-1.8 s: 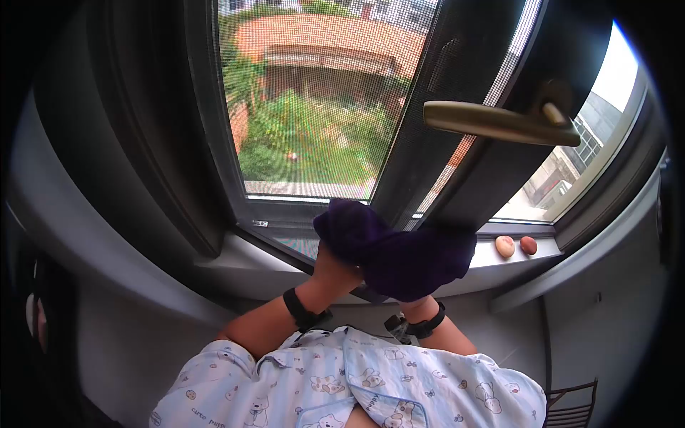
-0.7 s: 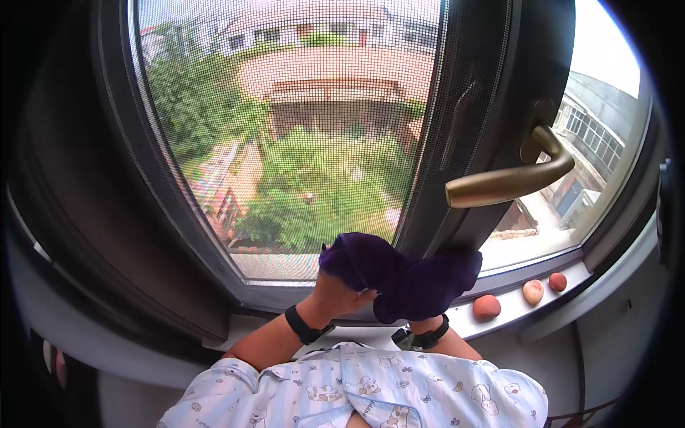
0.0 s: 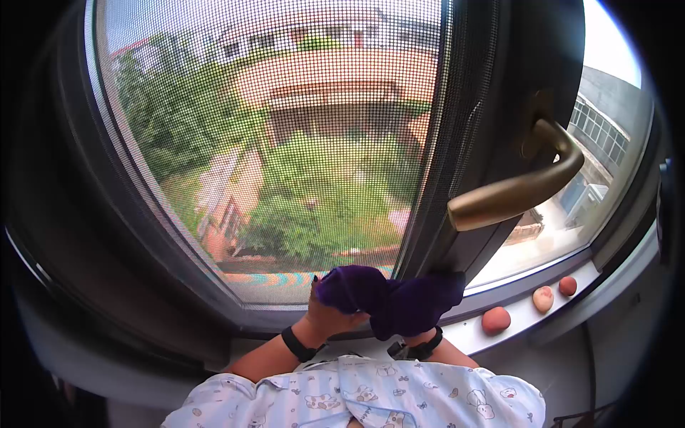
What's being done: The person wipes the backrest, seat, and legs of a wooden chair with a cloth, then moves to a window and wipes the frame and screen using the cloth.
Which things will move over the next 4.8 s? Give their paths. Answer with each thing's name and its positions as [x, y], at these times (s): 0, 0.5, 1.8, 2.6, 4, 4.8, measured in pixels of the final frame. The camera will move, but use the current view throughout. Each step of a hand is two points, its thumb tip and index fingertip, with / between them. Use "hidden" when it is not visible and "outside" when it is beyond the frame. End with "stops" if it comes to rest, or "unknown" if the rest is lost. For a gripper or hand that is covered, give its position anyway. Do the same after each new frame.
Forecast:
purple cloth: [390, 300] [384, 275] [361, 263] [216, 284] [328, 309] [405, 300]
left hand: [372, 310]/[367, 274] [346, 282]/[334, 251] [308, 332]/[314, 317] [204, 296]/[210, 273] [323, 323]/[327, 303] [392, 319]/[405, 299]
right hand: [380, 297]/[374, 293] [373, 280]/[381, 250] [329, 282]/[329, 251] [227, 321]/[216, 293] [344, 316]/[347, 313] [424, 297]/[434, 288]

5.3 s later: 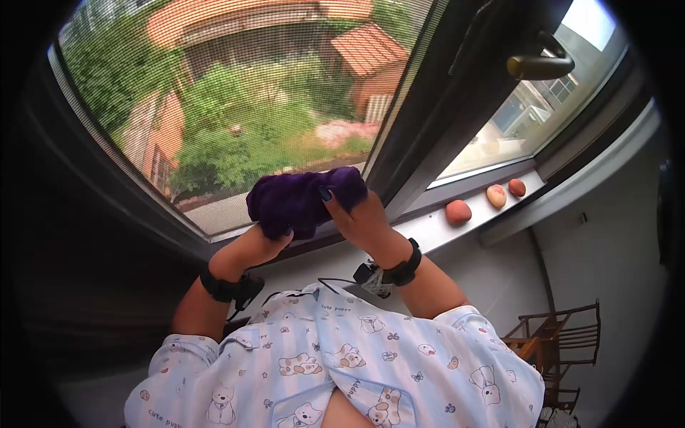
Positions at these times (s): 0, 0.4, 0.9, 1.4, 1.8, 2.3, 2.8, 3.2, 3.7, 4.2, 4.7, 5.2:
purple cloth: [304, 200] [134, 239] [150, 254] [222, 209] [261, 199] [261, 200] [260, 203] [263, 202] [267, 207] [319, 194] [315, 208] [435, 168]
brass window handle: [543, 66] [543, 66] [543, 66] [558, 55] [558, 74] [557, 79] [552, 82] [550, 81] [545, 91] stops
left hand: [297, 230]/[292, 221] [115, 281]/[129, 221] [144, 249]/[147, 216] [220, 217]/[236, 186] [261, 213]/[277, 188] [261, 212]/[276, 193] [264, 208]/[278, 198] [265, 211]/[279, 203] [270, 215]/[285, 211] [325, 210]/[330, 208] [321, 227]/[325, 228] [433, 194]/[427, 188]
right hand: [323, 197]/[326, 186] [144, 255]/[126, 237] [170, 256]/[168, 241] [499, 59]/[508, 58] [495, 99]/[506, 113] [498, 100]/[511, 118] [510, 106]/[515, 122] [506, 114]/[512, 123] [469, 146]/[476, 153] [321, 226]/[337, 233] [313, 225]/[320, 243] [468, 177]/[441, 192]

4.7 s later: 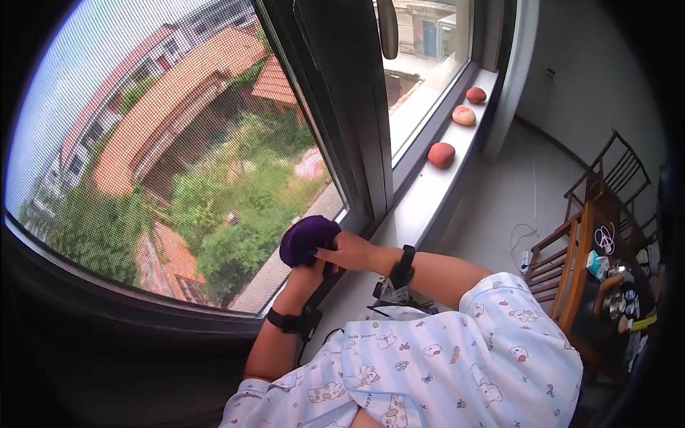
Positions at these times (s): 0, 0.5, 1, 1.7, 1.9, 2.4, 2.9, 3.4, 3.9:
purple cloth: [309, 241] [361, 145] [384, 67] [391, 126] [389, 124] [355, 82] [359, 95] [348, 101] [359, 133]
left hand: [325, 251]/[330, 250] [375, 165]/[371, 163] [372, 52]/[362, 50] [380, 112]/[380, 118] [368, 104]/[370, 109] [371, 100]/[358, 76] [358, 103]/[349, 92] [367, 119]/[359, 107] [379, 146]/[369, 128]
right hand: [313, 255]/[332, 264] [392, 130]/[381, 158] [410, 50]/[384, 54] [393, 110]/[395, 124] [401, 109]/[384, 118] [384, 77]/[355, 61] [389, 85]/[362, 65] [376, 97]/[358, 84] [381, 129]/[370, 129]

